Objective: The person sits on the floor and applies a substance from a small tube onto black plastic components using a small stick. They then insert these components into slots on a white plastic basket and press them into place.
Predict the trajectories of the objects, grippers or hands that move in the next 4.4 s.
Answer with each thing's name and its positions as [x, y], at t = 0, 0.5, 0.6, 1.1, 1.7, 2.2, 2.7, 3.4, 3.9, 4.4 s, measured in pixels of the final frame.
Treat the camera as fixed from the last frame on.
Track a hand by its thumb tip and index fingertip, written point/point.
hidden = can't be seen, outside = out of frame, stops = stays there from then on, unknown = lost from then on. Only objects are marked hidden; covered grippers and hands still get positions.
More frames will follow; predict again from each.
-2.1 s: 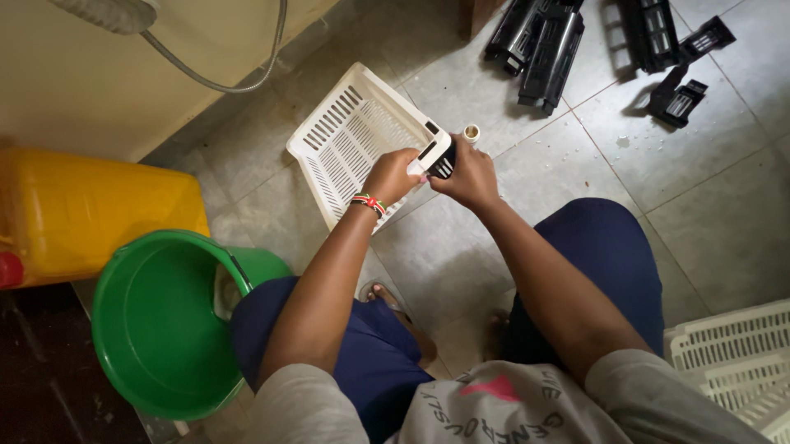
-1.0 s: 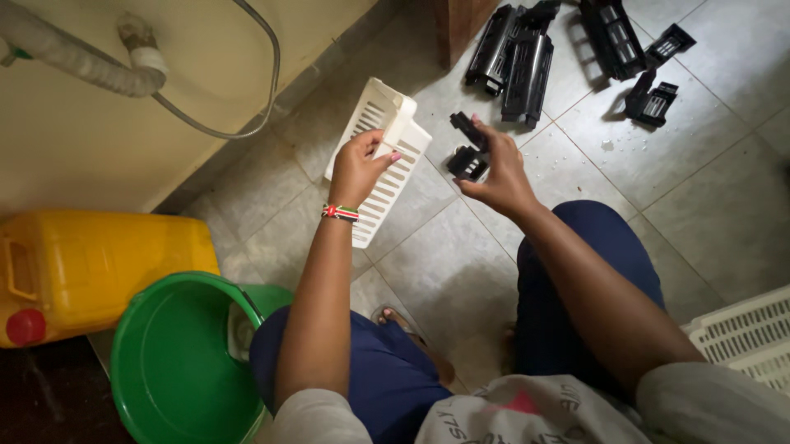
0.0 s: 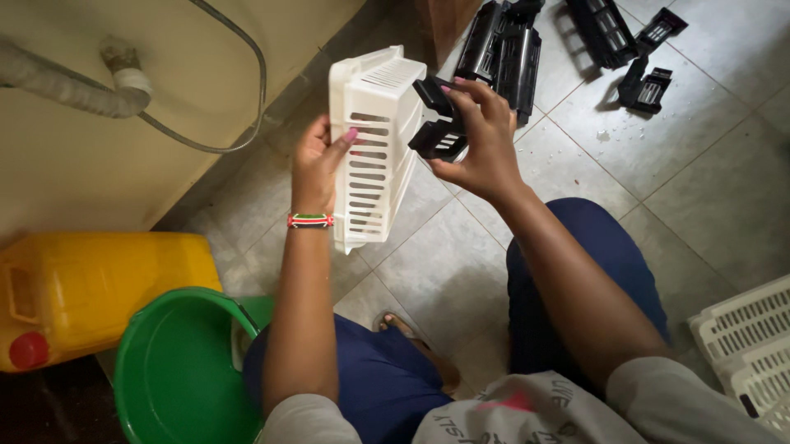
white slotted plastic basket: [375, 146] [374, 150] [374, 151] [386, 150] [418, 106] [422, 131] [423, 151] [402, 129] [392, 126] [368, 130]
black plastic corner piece: [439, 121] [443, 120] [442, 120] [448, 121] [470, 113] [470, 119] [470, 124] [471, 129] [470, 131] [462, 132]
left hand: [354, 132]/[351, 117] [335, 130]/[338, 121] [334, 131]/[338, 121] [352, 128]/[356, 109] [428, 145]/[425, 110] [430, 150]/[429, 119] [442, 157]/[436, 125] [443, 157]/[436, 129] [438, 156]/[429, 129] [431, 146]/[424, 119]
right hand: [431, 158]/[447, 92] [434, 161]/[456, 89] [435, 161]/[456, 89] [442, 161]/[461, 91] [463, 155]/[493, 81] [463, 156]/[486, 87] [456, 155]/[486, 92] [447, 157]/[476, 90] [452, 156]/[474, 91] [437, 156]/[472, 96]

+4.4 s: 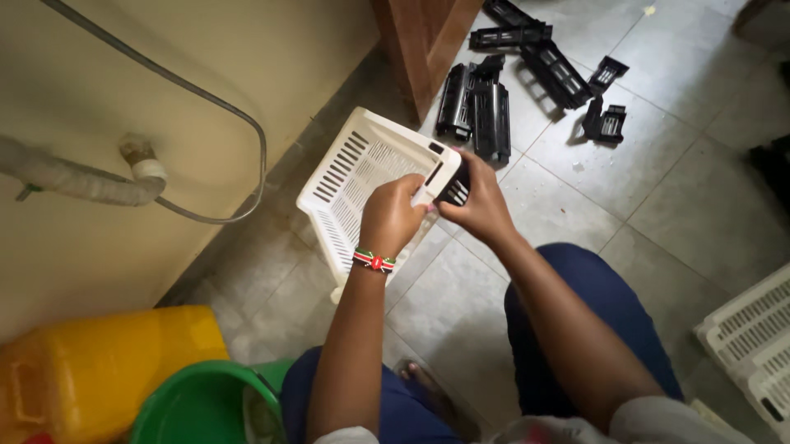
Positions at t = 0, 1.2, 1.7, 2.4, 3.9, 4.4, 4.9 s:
white slotted plastic basket: [370, 191] [315, 235] [455, 308] [646, 187] hidden hidden hidden
black plastic corner piece: [456, 184] [591, 347] outside outside hidden hidden hidden
left hand: [431, 201]/[422, 177] [489, 383]/[490, 333] [534, 150]/[503, 178] [704, 66]/[648, 63] unknown
right hand: [435, 207]/[461, 151] [526, 393]/[605, 278] outside outside unknown

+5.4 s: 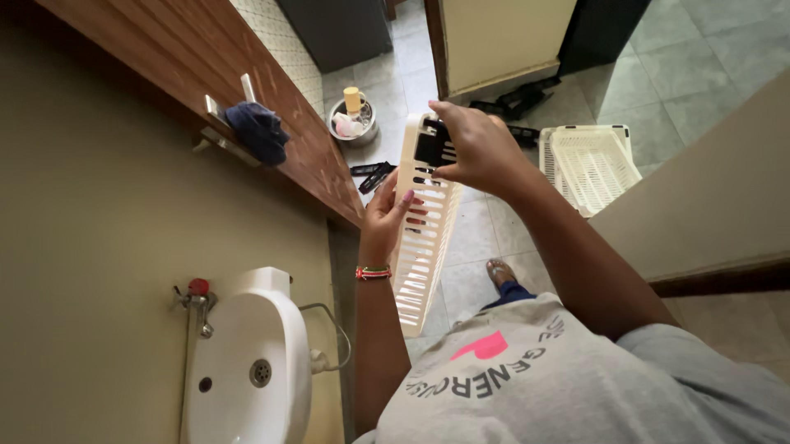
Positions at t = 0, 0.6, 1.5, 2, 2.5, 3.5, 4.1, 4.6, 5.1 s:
white slotted plastic basket: [423, 226] [425, 234] [392, 198] [396, 205] [385, 215] [144, 437] outside outside [191, 443]
black plastic corner piece: [434, 143] [452, 152] [515, 173] [514, 174] [507, 180] [306, 267] [257, 298] [253, 310] [265, 306]
left hand: [411, 193]/[406, 167] [428, 206]/[418, 172] [463, 211]/[470, 177] [458, 214]/[467, 180] [459, 223]/[464, 187] [230, 377]/[211, 348] [256, 430]/[249, 397] [271, 432]/[261, 399] [280, 417]/[258, 394]
right hand: [433, 177]/[435, 99] [434, 183]/[451, 106] [490, 194]/[517, 139] [486, 193]/[511, 145] [484, 196]/[505, 155] [307, 292]/[306, 252] [263, 328]/[256, 284] [261, 342]/[251, 294] [270, 338]/[262, 293]

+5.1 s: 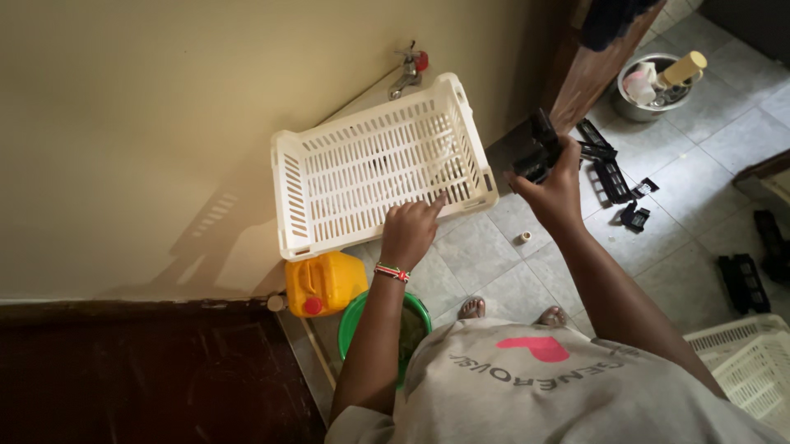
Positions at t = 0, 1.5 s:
black plastic corner piece: [538, 149] [702, 416]
left hand: [434, 223]/[444, 194] [706, 371]/[729, 361]
right hand: [508, 173]/[550, 138] [674, 392]/[710, 427]

